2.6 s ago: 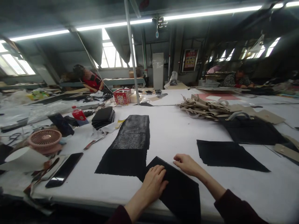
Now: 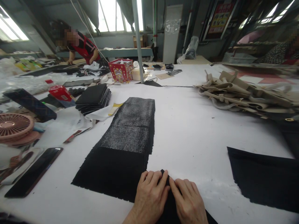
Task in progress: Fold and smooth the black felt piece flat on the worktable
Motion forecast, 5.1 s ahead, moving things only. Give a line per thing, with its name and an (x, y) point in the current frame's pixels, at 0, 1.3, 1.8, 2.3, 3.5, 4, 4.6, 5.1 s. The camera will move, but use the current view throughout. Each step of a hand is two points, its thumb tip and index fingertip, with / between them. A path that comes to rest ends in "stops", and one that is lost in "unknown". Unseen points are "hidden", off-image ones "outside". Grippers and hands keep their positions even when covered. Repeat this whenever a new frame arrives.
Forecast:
black felt piece: (171, 210) outside outside outside outside outside outside outside
left hand: (167, 185)/(170, 172) (165, 186)/(170, 173) (165, 178)/(173, 167) (166, 182)/(178, 172) (174, 193)/(192, 185) (179, 200)/(204, 197) (180, 201)/(214, 207) (180, 200)/(214, 206)
right hand: (176, 190)/(169, 178) (181, 189)/(173, 181) (185, 186)/(177, 179) (195, 196)/(186, 187) (220, 222)/(209, 208) outside/(218, 216) outside outside

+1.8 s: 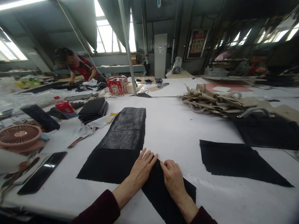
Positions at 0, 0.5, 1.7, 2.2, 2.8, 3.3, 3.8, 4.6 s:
black felt piece: (164, 193) (166, 192) (172, 197) (173, 199) (174, 198) (173, 198) (175, 196) (167, 188)
left hand: (151, 164)/(158, 156) (153, 167)/(161, 159) (158, 174)/(171, 167) (161, 178)/(179, 173) (163, 179)/(184, 178) (162, 179)/(185, 177) (161, 178)/(182, 176) (190, 191)/(190, 193)
right hand: (165, 167)/(160, 163) (172, 172)/(166, 167) (188, 187)/(181, 179) (192, 191)/(186, 183) (200, 197)/(193, 189) (211, 202)/(202, 193) (209, 201)/(202, 195) (202, 207)/(196, 204)

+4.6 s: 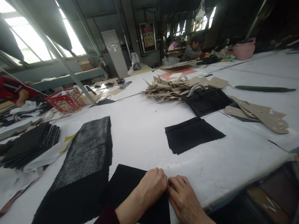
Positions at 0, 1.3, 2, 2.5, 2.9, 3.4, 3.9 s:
left hand: (161, 181)/(161, 183) (159, 174)/(160, 177) (165, 196)/(168, 187) (165, 197)/(167, 188) stops
right hand: (170, 192)/(165, 192) (169, 190)/(164, 189) (171, 179)/(169, 185) (169, 176)/(166, 182) (167, 175)/(166, 180) (167, 176)/(165, 179) (166, 170)/(165, 174)

